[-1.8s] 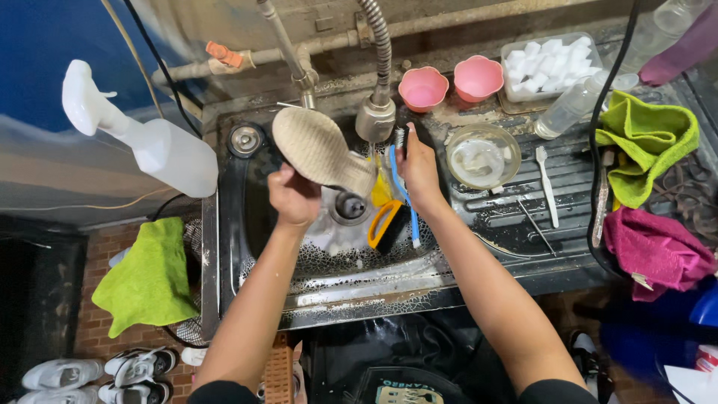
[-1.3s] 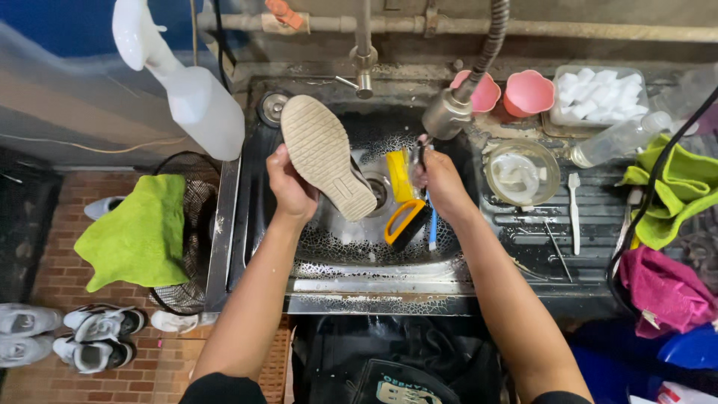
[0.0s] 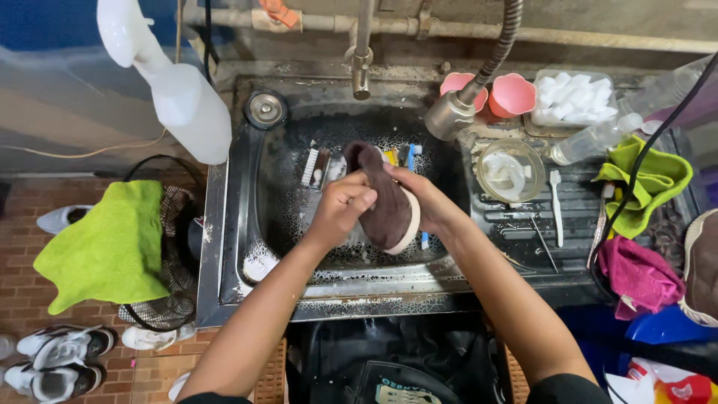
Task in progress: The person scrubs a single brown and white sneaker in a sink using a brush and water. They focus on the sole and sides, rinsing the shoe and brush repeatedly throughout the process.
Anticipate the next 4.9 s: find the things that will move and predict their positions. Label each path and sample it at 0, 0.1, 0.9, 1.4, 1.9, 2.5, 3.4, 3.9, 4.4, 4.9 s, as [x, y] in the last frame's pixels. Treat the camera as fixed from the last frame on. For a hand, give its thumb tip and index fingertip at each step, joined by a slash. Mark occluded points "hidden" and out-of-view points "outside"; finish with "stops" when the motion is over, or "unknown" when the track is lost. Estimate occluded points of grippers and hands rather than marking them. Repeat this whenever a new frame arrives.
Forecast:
brown and white sneaker: [384, 202] [383, 198] [377, 189] [356, 176] [354, 178] stops
small black scrubbing brush: [409, 151] [410, 160] [433, 162] [517, 180] [445, 153] [351, 220] [354, 244] [340, 247] [350, 221] [364, 184]
left hand: [380, 199]/[372, 219] [383, 193]/[376, 215] [391, 200]/[387, 194] [363, 170]/[359, 177] [348, 175]/[358, 181] [362, 186]/[361, 192] [359, 187]/[359, 193] [357, 184]/[352, 191] [361, 184]/[359, 191] [351, 177]/[357, 180]
right hand: [388, 172]/[375, 189] [386, 173]/[392, 179] [411, 170]/[432, 165] [528, 194]/[521, 193] [459, 159]/[462, 159] [350, 192]/[376, 209] [347, 218]/[371, 232] [341, 218]/[363, 232] [355, 191]/[369, 212] [373, 163]/[383, 187]

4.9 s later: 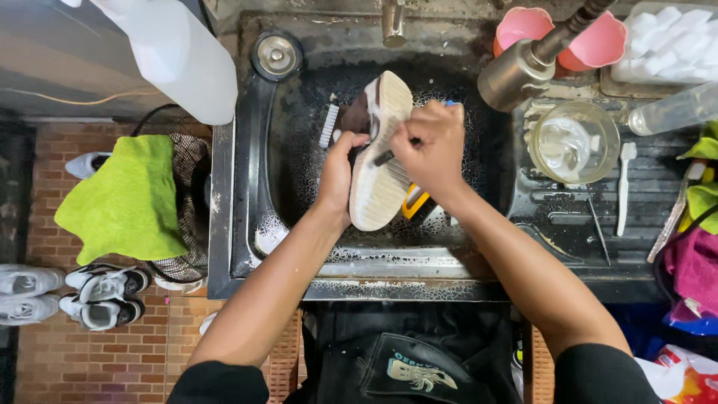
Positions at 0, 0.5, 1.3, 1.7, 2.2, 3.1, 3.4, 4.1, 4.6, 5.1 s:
brown and white sneaker: [377, 151] [379, 152] [389, 161] [386, 161] [384, 161] [380, 155] [374, 153] [375, 147] [369, 150] [378, 153]
small black scrubbing brush: [388, 156] [385, 166] [401, 165] [419, 125] [409, 138] [390, 153] [379, 166] [362, 214] [374, 183] [413, 125]
left hand: [372, 144]/[380, 147] [371, 146]/[381, 150] [375, 150]/[388, 153] [370, 145]/[386, 149] [368, 139]/[388, 144] [359, 133]/[377, 134] [353, 130]/[375, 133] [340, 122]/[367, 126] [337, 123]/[369, 125] [340, 135]/[359, 130]
right hand: [400, 131]/[411, 161] [394, 144]/[409, 168] [418, 131]/[430, 163] [437, 103]/[447, 137] [422, 117]/[436, 146] [401, 132]/[418, 159] [393, 142]/[406, 173] [361, 182]/[386, 201] [382, 154]/[404, 180] [432, 109]/[445, 139]

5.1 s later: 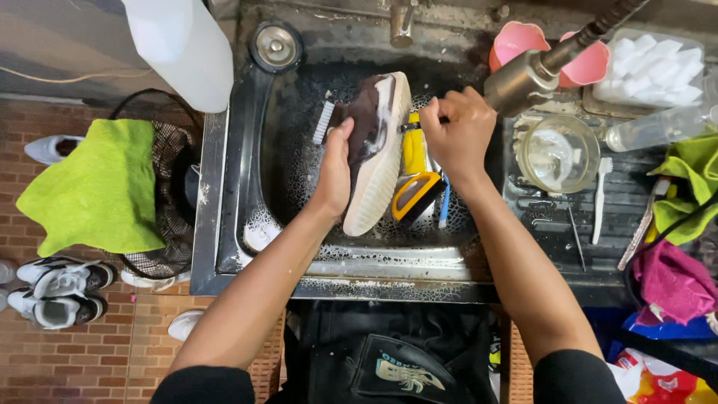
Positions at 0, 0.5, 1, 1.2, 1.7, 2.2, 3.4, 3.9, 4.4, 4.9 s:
brown and white sneaker: [376, 151] [386, 155] [379, 137] [373, 146] [365, 149] [368, 150] [370, 150] [361, 141] stops
small black scrubbing brush: [415, 125] [426, 110] [368, 218] [380, 177] [380, 168] [379, 178] [380, 169] [374, 186] [350, 228] [345, 226]
left hand: [340, 131]/[358, 127] [368, 144]/[374, 134] [356, 123]/[359, 117] [346, 114]/[356, 106] [337, 117]/[348, 107] [337, 116]/[357, 108] [329, 116]/[368, 128] [320, 118]/[357, 127] [320, 122]/[353, 133] [325, 119]/[360, 128]
right hand: [435, 111]/[445, 141] [454, 93]/[460, 118] [365, 186]/[388, 208] [389, 146]/[410, 174] [401, 140]/[419, 171] [389, 150]/[411, 176] [394, 141]/[409, 169] [382, 158]/[397, 182] [353, 201]/[378, 218] [357, 194]/[380, 213]

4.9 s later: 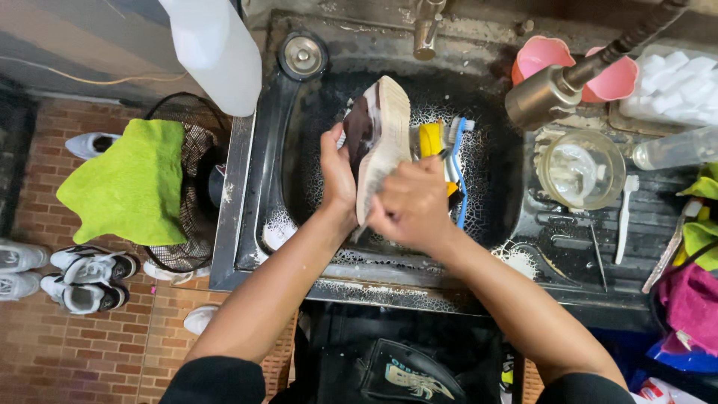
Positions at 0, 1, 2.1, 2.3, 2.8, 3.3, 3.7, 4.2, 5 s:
brown and white sneaker: [378, 146] [397, 154] [413, 182] [416, 179] [409, 179] [394, 161] [385, 155] [381, 148] [386, 151]
small black scrubbing brush: [360, 231] [406, 176] [452, 156] [475, 122] [436, 154] [399, 184] [409, 153] [394, 171] [407, 161]
left hand: [345, 127]/[378, 137] [354, 136]/[388, 147] [407, 174]/[415, 177] [408, 174]/[414, 179] [406, 171]/[406, 170] [378, 149]/[390, 152] [373, 140]/[387, 142] [369, 138]/[385, 138] [370, 137]/[382, 137]
right hand: [373, 201]/[394, 220] [424, 151]/[438, 176] [473, 135]/[480, 168] [493, 106]/[544, 90] [498, 110]/[528, 95] [412, 155]/[429, 186] [428, 133]/[442, 162] [419, 150]/[418, 185] [428, 136]/[440, 172]

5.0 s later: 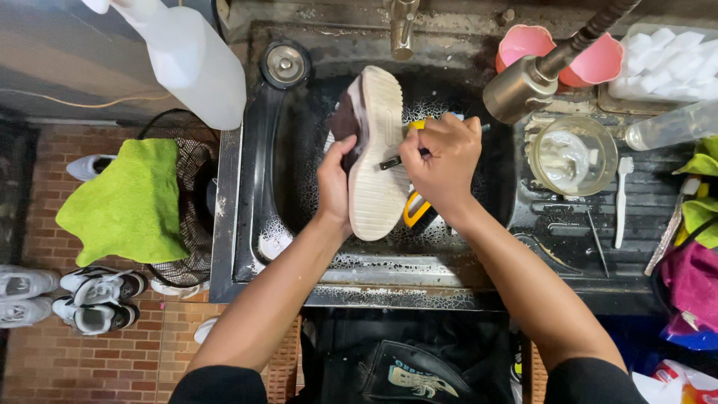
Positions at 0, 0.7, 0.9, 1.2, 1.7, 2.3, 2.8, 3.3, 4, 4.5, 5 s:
brown and white sneaker: [374, 153] [357, 145] [360, 146] [357, 144] [359, 152] [358, 151] [349, 147] [367, 151] [380, 167] [377, 156] [367, 150]
small black scrubbing brush: [394, 162] [386, 200] [379, 193] [371, 211] [375, 199] [372, 215] [361, 231] [358, 241] [375, 195] [374, 209] [394, 165]
left hand: [356, 140]/[368, 139] [339, 130]/[352, 130] [344, 132]/[357, 134] [339, 135]/[352, 137] [348, 135]/[361, 138] [344, 139]/[356, 142] [331, 137]/[343, 141] [355, 146]/[364, 149] [365, 151]/[374, 154] [355, 142]/[367, 144] [347, 131]/[362, 133]
right hand: [413, 135]/[428, 170] [398, 170]/[421, 197] [391, 161]/[409, 191] [382, 177]/[402, 201] [383, 167]/[403, 191] [377, 185]/[403, 203] [365, 201]/[391, 218] [360, 213]/[388, 226] [386, 166]/[403, 193] [380, 176]/[402, 202] [409, 139]/[427, 169]

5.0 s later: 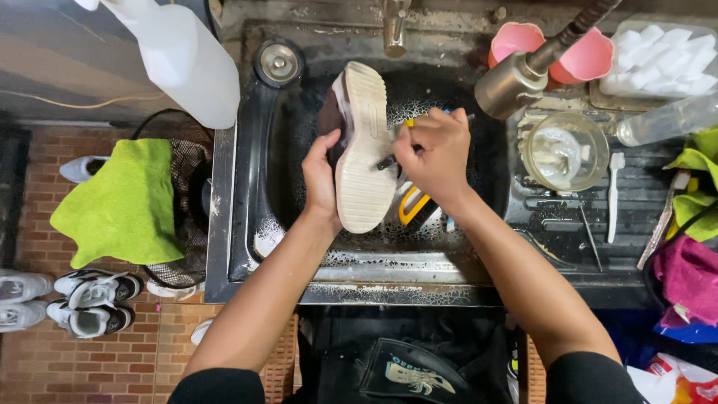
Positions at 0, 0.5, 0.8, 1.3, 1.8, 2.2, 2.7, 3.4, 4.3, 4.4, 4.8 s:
brown and white sneaker: [361, 147] [354, 143] [349, 142] [339, 137] [348, 142] [340, 136] [336, 138] [359, 148] [377, 156] [368, 149] [369, 145]
small black scrubbing brush: [388, 162] [371, 195] [367, 212] [378, 190] [381, 171] [381, 188] [383, 172] [366, 208] [374, 181] [393, 154] [383, 168]
left hand: [342, 128]/[357, 130] [339, 129]/[353, 128] [332, 130]/[347, 129] [315, 125]/[328, 126] [329, 129]/[340, 129] [324, 126]/[337, 129] [320, 125]/[335, 127] [344, 133]/[358, 135] [362, 145]/[375, 146] [350, 140]/[365, 138] [349, 138]/[364, 135]
right hand: [403, 135]/[421, 165] [378, 164]/[399, 188] [367, 179]/[390, 202] [387, 158]/[403, 188] [394, 143]/[412, 167] [389, 157]/[410, 180] [397, 147]/[419, 172] [374, 169]/[396, 195] [388, 155]/[402, 184] [411, 134]/[424, 165] [399, 142]/[413, 175]

